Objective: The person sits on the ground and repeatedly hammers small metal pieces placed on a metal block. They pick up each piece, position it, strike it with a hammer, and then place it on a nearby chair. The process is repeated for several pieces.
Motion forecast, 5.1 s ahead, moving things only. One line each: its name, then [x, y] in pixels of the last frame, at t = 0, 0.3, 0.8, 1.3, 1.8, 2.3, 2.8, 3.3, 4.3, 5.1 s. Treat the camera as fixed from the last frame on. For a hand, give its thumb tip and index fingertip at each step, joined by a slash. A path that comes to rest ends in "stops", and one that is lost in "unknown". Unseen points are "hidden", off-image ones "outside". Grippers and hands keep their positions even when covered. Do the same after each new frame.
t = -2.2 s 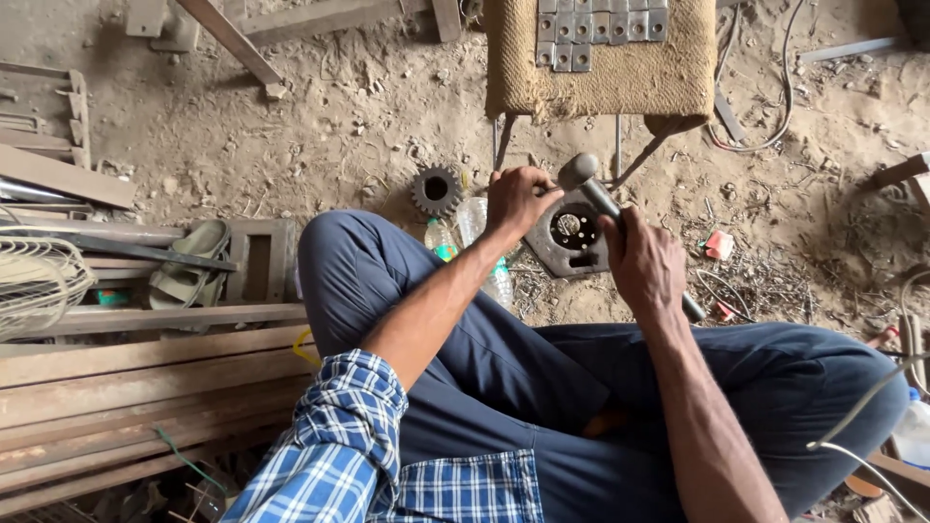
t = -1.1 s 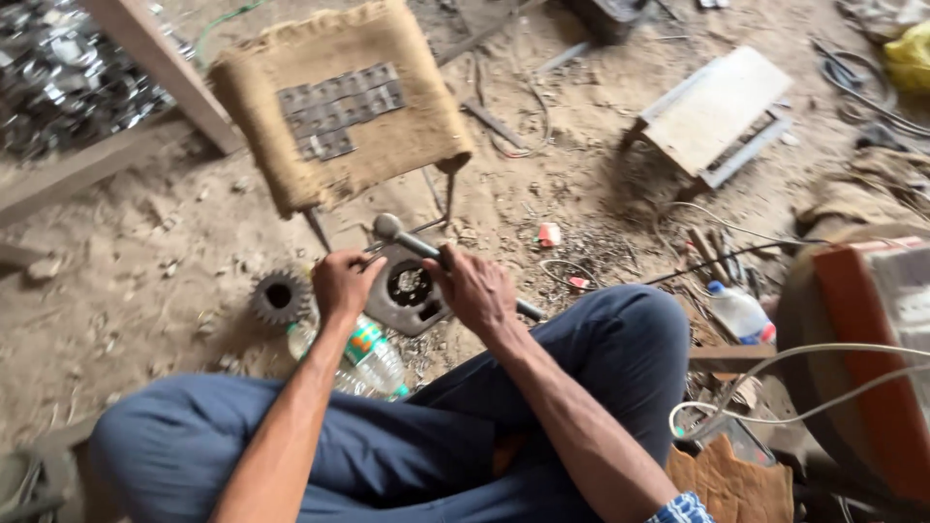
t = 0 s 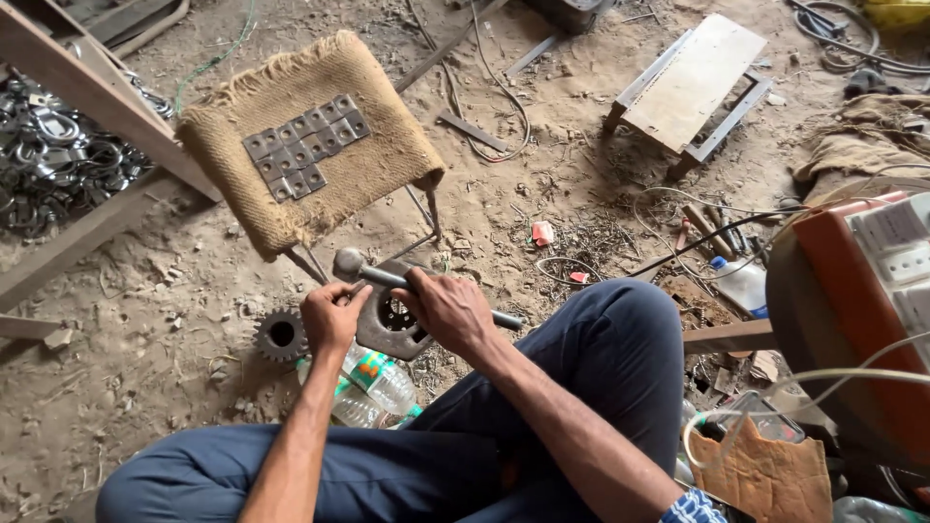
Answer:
ball-peen hammer: [407, 285] [413, 283] [406, 292] [414, 291] [417, 293] [418, 284] [417, 277] [419, 281] [430, 268] [437, 275]
small metal plate with hole: [353, 291] [355, 289] [350, 297] [350, 296] [351, 294] [363, 282] [364, 279] [361, 283] [365, 284] [332, 277]
left hand: [365, 290]/[357, 294] [365, 289]/[359, 291] [367, 290]/[358, 298] [370, 287]/[360, 298] [366, 285]/[362, 295] [379, 286]/[369, 284] [379, 278]/[370, 288] [380, 278]/[369, 287] [382, 279]/[374, 282] [347, 254]/[310, 249]
right hand: [397, 294]/[424, 293] [404, 292]/[429, 294] [396, 299]/[425, 301] [403, 297]/[431, 299] [400, 299]/[430, 301] [402, 295]/[424, 288] [408, 286]/[436, 289] [406, 289]/[438, 290] [415, 272]/[444, 282] [422, 283]/[451, 287]

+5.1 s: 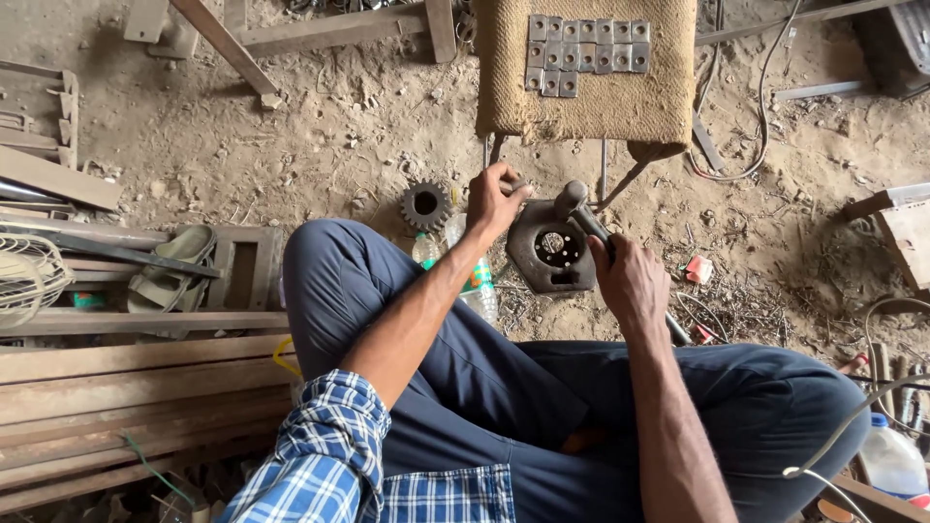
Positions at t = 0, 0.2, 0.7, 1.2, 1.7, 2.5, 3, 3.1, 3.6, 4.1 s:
small metal plate with hole: [516, 186] [521, 181] [528, 211] [529, 214] [528, 213] [521, 187] [527, 192] [530, 198] [536, 207] [533, 198]
left hand: [540, 175]/[516, 150] [528, 187]/[523, 178] [521, 210]/[518, 204] [521, 212]/[519, 207] [521, 209]/[520, 206] [524, 197]/[523, 193] [538, 195]/[545, 184] [542, 199]/[545, 190] [552, 209]/[544, 192] [549, 202]/[535, 180]
right hand: [591, 242]/[610, 262] [588, 243]/[607, 261] [587, 239]/[605, 257] [583, 237]/[595, 252] [586, 233]/[597, 246] [574, 246]/[593, 257] [590, 240]/[603, 259] [592, 238]/[608, 261] [599, 239]/[594, 211] [591, 241]/[575, 205]

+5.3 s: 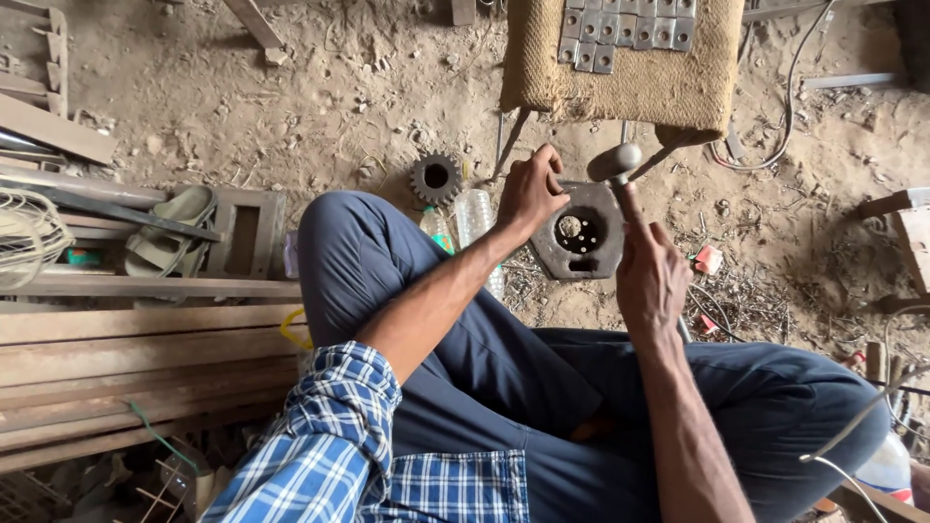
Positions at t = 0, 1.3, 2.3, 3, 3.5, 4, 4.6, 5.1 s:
ball-peen hammer: [636, 225] [628, 230] [621, 260] [616, 259] [613, 258] [603, 257] stops
small metal plate with hole: [557, 183] [543, 153] [556, 140] [571, 144] [588, 108] [622, 58] [615, 60] [611, 60]
left hand: [565, 190]/[558, 172] [558, 154]/[548, 136] [545, 147]/[550, 132] [559, 153]/[560, 144] [576, 119]/[576, 110] [620, 65]/[622, 62] [614, 80]/[609, 77] [612, 76]/[611, 62]
right hand: [631, 224]/[631, 181] [614, 228]/[611, 200] [608, 241]/[618, 230] [607, 240]/[618, 234] [606, 239]/[617, 231] [596, 239]/[611, 242] stops

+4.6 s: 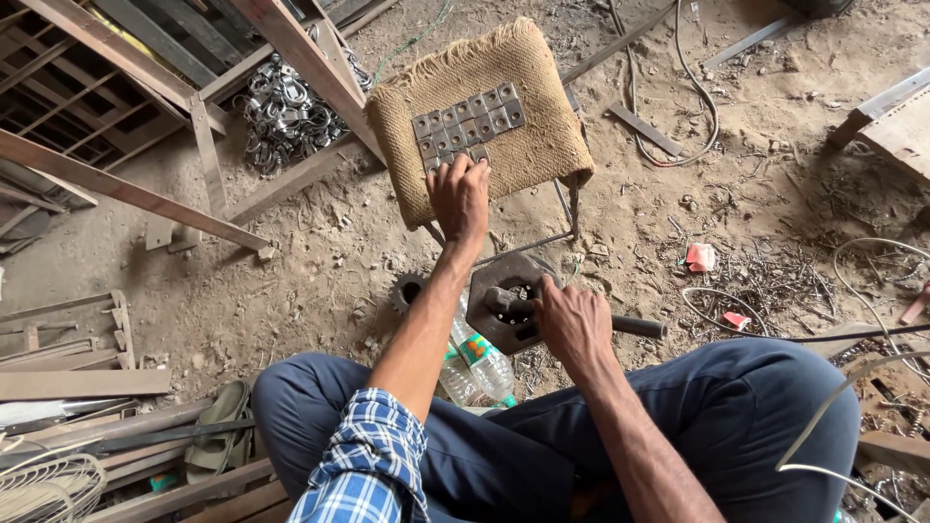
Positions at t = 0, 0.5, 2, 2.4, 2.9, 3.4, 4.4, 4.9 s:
small metal plate with hole: hidden hidden hidden hidden hidden outside [541, 290] [477, 256]
left hand: [488, 167]/[482, 167] [485, 165]/[479, 155] [497, 268]/[494, 272] [498, 276]/[488, 274] [493, 284]/[475, 282] [492, 264]/[475, 247] [518, 267]/[518, 265] [481, 259]/[480, 250]
right hand: [537, 301]/[555, 298] [538, 301]/[556, 297] [570, 428]/[552, 400] outside outside outside [534, 297]/[547, 277] [543, 321]/[557, 299]

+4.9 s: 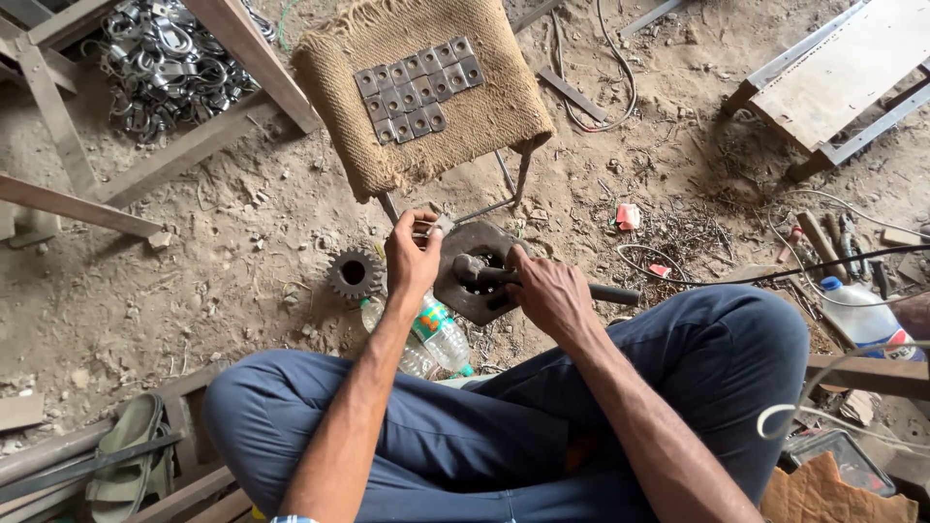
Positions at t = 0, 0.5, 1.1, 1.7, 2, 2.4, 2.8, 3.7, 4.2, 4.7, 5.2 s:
ball-peen hammer: [532, 282] [525, 269] [486, 264] [504, 256] [496, 267] [507, 266] [508, 267] [489, 258] [490, 269] [488, 266] [508, 251]
small metal plate with hole: [433, 227] [434, 243] [450, 251] [450, 252] [448, 252] [445, 252] [447, 254] [451, 249] [452, 246] [445, 239] [444, 238]
left hand: [438, 229]/[436, 220] [435, 241]/[433, 229] [408, 207]/[424, 233] [399, 206]/[418, 232] [404, 208]/[419, 233] [402, 218]/[422, 235] [399, 219]/[418, 236] [398, 206]/[414, 220] [418, 227]/[419, 220] [434, 236]/[438, 230] [439, 215]/[420, 218]
right hand: [508, 288]/[522, 265] [513, 274]/[512, 250] [492, 269]/[462, 242] [502, 260]/[485, 230] [499, 275]/[464, 245] [501, 273]/[479, 232] [506, 273]/[474, 240] [500, 260]/[478, 234] [495, 268]/[471, 236] [497, 271]/[465, 242] [509, 254]/[486, 220]

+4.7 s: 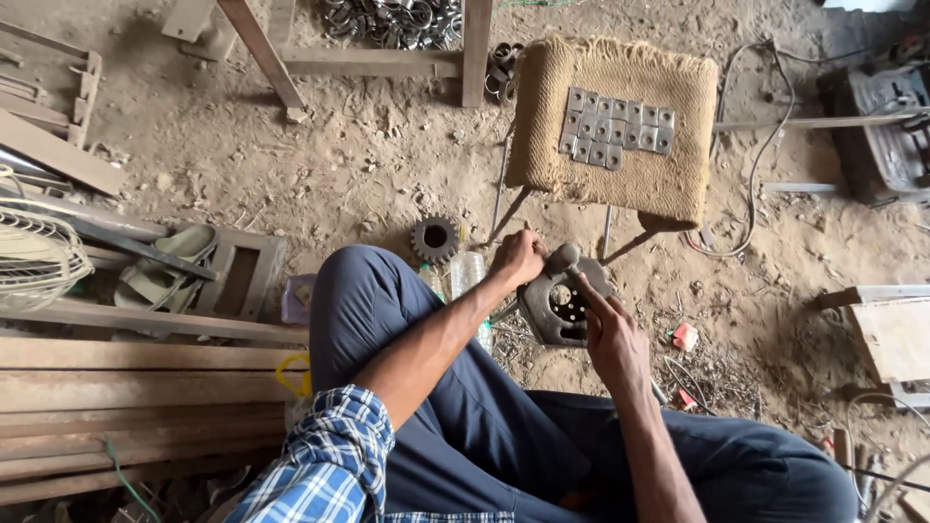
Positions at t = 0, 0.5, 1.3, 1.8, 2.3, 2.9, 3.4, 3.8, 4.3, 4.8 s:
ball-peen hammer: [596, 305] [620, 303] [616, 308] [612, 303] [596, 311] [601, 300] [600, 311] [592, 313] [591, 313] [602, 308]
left hand: [540, 254]/[546, 251] [559, 240]/[542, 233] [540, 256]/[545, 239] [530, 233]/[536, 229] [523, 219]/[527, 219] [524, 217]/[530, 224] [523, 235]/[531, 231] [526, 248]/[537, 237] [529, 240]/[535, 227] [536, 251]/[542, 252]
right hand: [592, 313]/[582, 274] [612, 306]/[611, 268] [609, 310]/[610, 275] [607, 308]/[608, 273] [587, 311]/[579, 278] [589, 305]/[588, 274] [590, 312]/[590, 281] [587, 317]/[579, 283] [584, 322]/[578, 287] [593, 313]/[594, 279]

